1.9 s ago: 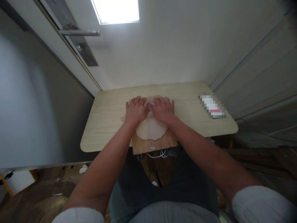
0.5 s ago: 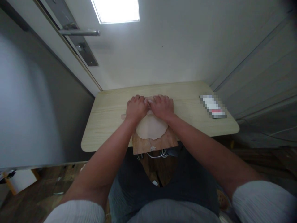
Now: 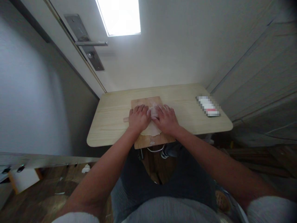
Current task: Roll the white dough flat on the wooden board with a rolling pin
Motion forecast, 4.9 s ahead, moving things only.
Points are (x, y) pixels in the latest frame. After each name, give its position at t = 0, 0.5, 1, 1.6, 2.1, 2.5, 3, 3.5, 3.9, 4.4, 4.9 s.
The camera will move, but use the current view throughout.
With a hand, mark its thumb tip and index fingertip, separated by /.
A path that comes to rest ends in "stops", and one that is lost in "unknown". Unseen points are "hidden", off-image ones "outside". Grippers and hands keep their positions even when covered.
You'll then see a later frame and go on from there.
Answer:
wooden rolling pin: (148, 118) (149, 124) (148, 130) (148, 122) (149, 116) (149, 112) (149, 110) (149, 115) (148, 121) (148, 127) (148, 119)
left hand: (150, 111)/(149, 109) (153, 124)/(152, 115) (152, 139)/(154, 127) (152, 121)/(152, 113) (151, 109)/(150, 105) (149, 101)/(149, 100) (147, 99)/(147, 100) (150, 107)/(148, 103) (152, 118)/(151, 112) (152, 132)/(154, 123) (151, 116)/(151, 111)
right hand: (153, 118)/(155, 107) (156, 130)/(158, 117) (161, 146)/(160, 130) (156, 126)/(159, 114) (154, 112)/(156, 106) (153, 105)/(154, 101) (153, 103)/(154, 97) (154, 110)/(156, 105) (156, 124)/(158, 114) (160, 141)/(160, 127) (155, 122)/(158, 113)

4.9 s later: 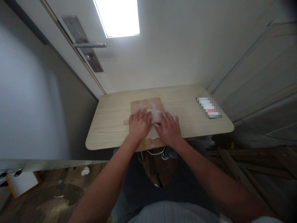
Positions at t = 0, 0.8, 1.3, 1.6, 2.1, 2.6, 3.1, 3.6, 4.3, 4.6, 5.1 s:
wooden rolling pin: (148, 121) (149, 116) (149, 120) (149, 126) (149, 131) (155, 129) (154, 127) (153, 122) (152, 118) (151, 115) (151, 113)
left hand: (151, 118)/(151, 113) (150, 109)/(151, 106) (151, 117)/(151, 112) (151, 127)/(151, 120) (149, 135)/(151, 129) (155, 134)/(155, 125) (156, 127)/(153, 118) (154, 118)/(151, 112) (150, 108)/(148, 105) (148, 102)/(146, 105) (148, 98)/(145, 102)
right hand: (155, 124)/(158, 114) (155, 119)/(154, 113) (157, 126)/(156, 117) (159, 136)/(158, 124) (163, 144)/(161, 135) (164, 119)/(165, 115) (162, 113)/(164, 110) (161, 107)/(162, 106) (158, 105)/(159, 105) (157, 102)/(158, 102) (155, 97)/(159, 100)

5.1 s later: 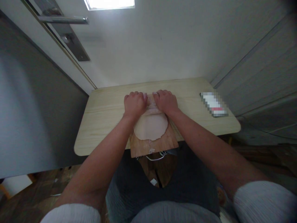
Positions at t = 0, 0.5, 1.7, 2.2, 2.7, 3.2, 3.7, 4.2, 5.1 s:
wooden rolling pin: (150, 111) (150, 109) (150, 113) (152, 118) (153, 133) (153, 137) (152, 125) (151, 117) (150, 110)
left hand: (147, 95)/(142, 99) (145, 91)/(141, 95) (148, 101)/(144, 99) (151, 110)/(147, 102) (154, 137)/(152, 124) (154, 146)/(152, 130) (151, 121)/(149, 111) (149, 110)/(146, 104) (144, 96)/(140, 98)
right hand: (155, 93)/(158, 96) (154, 89)/(158, 93) (156, 98)/(160, 96) (159, 108)/(163, 99) (165, 136)/(168, 122) (165, 145)/(168, 128) (158, 118)/(162, 108) (155, 107)/(159, 101) (153, 95)/(157, 94)

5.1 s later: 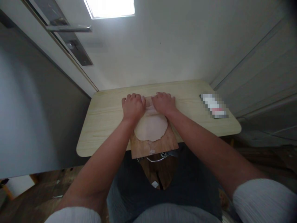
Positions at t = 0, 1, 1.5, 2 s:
wooden rolling pin: (150, 112) (149, 110) (150, 113) (152, 124)
left hand: (144, 98)/(141, 100) (143, 93)/(140, 95) (144, 103)/(143, 99) (148, 120)/(147, 113)
right hand: (153, 97)/(157, 96) (153, 92)/(157, 92) (154, 101)/(160, 93) (160, 119)/(163, 110)

